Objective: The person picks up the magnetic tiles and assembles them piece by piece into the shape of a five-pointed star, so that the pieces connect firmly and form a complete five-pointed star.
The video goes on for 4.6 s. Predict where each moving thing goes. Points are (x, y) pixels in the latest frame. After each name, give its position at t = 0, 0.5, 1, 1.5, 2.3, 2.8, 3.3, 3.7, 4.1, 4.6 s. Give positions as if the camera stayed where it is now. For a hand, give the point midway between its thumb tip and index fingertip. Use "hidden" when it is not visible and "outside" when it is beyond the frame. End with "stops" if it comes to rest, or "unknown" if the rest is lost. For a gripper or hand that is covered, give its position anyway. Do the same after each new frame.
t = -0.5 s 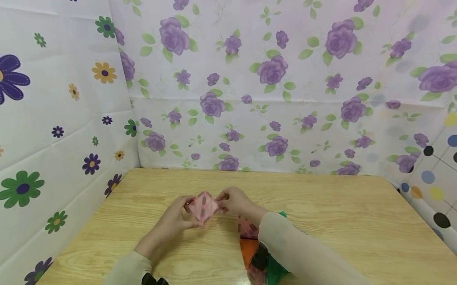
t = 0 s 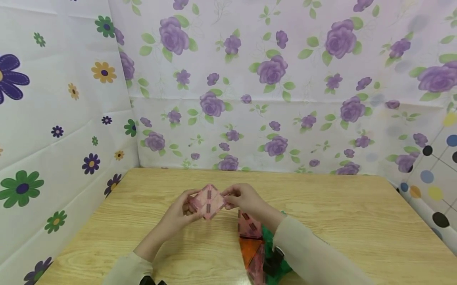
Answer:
pink magnetic tile assembly: (208, 202) (216, 204) (224, 213) (230, 221) (234, 236) (236, 245) (237, 249) (238, 251) stops
left hand: (201, 200) (201, 195) (208, 203) (216, 210) (224, 221) (229, 229) (231, 232) (233, 234) stops
right hand: (221, 195) (230, 199) (238, 212) (243, 223) (244, 236) (245, 239) (248, 239) (249, 239) stops

